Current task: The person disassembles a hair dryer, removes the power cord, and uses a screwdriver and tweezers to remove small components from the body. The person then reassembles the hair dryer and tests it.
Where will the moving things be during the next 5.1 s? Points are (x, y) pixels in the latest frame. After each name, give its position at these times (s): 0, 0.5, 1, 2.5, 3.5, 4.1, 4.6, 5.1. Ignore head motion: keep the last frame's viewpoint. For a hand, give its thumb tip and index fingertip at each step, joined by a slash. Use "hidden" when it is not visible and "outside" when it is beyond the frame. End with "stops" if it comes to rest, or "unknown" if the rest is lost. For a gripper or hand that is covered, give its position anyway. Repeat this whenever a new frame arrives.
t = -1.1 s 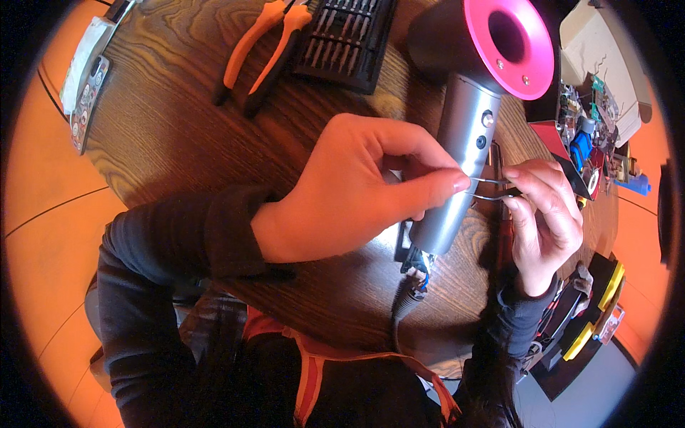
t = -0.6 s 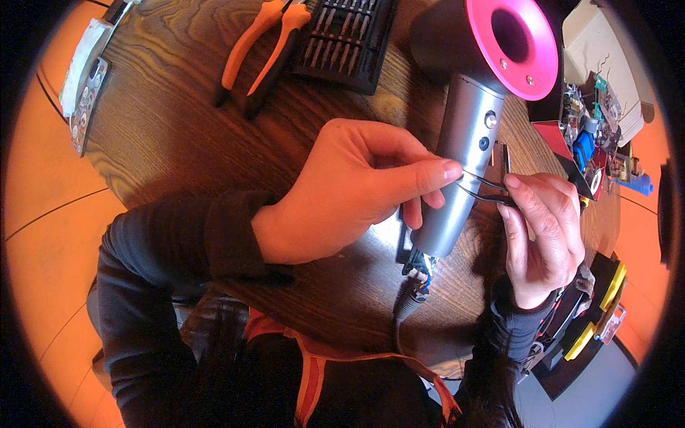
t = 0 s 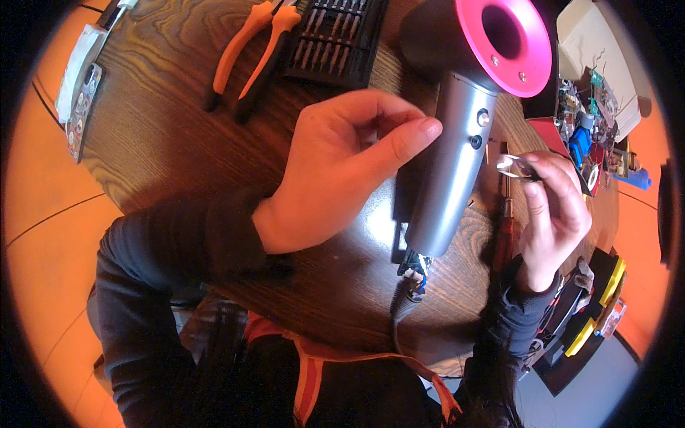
black curved tweezers: (529, 170) (546, 170) (525, 151) (522, 137) (521, 138) (522, 138) (524, 139) (547, 137)
small silver button cap: (503, 163) (509, 188) (499, 156) (533, 150) (498, 143) (499, 142) hidden hidden
left hand: (424, 122)/(432, 129) (428, 130)/(434, 116) (427, 126)/(432, 99) (458, 123)/(454, 124) (461, 129)/(464, 125) (462, 128)/(464, 122) (486, 151)/(453, 136) (484, 146)/(453, 138)
right hand: (517, 180)/(526, 156) (543, 188)/(533, 154) (518, 153)/(522, 128) (520, 147)/(514, 121) (515, 141)/(515, 122) (516, 143)/(517, 121) (520, 144)/(524, 122) (541, 142)/(545, 119)

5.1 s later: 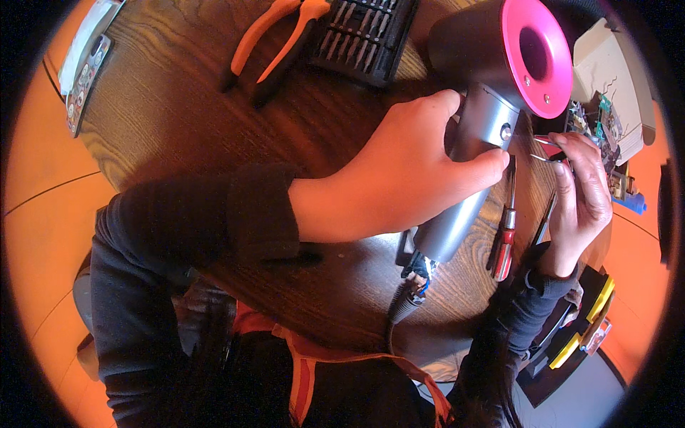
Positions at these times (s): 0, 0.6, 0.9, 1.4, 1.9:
grey and pink hair dryer: (489, 116) (484, 114) (486, 114) (471, 116) (452, 106)
black curved tweezers: (555, 155) (552, 178) (550, 173) (559, 171) hidden
left hand: (498, 158)/(467, 147) (480, 157)/(476, 134) (498, 155)/(472, 140) (483, 152)/(467, 128) (451, 111)/(447, 105)
right hand: (549, 159)/(555, 138) (520, 168)/(534, 148) (572, 159)/(554, 143) (585, 162)/(577, 142) unknown

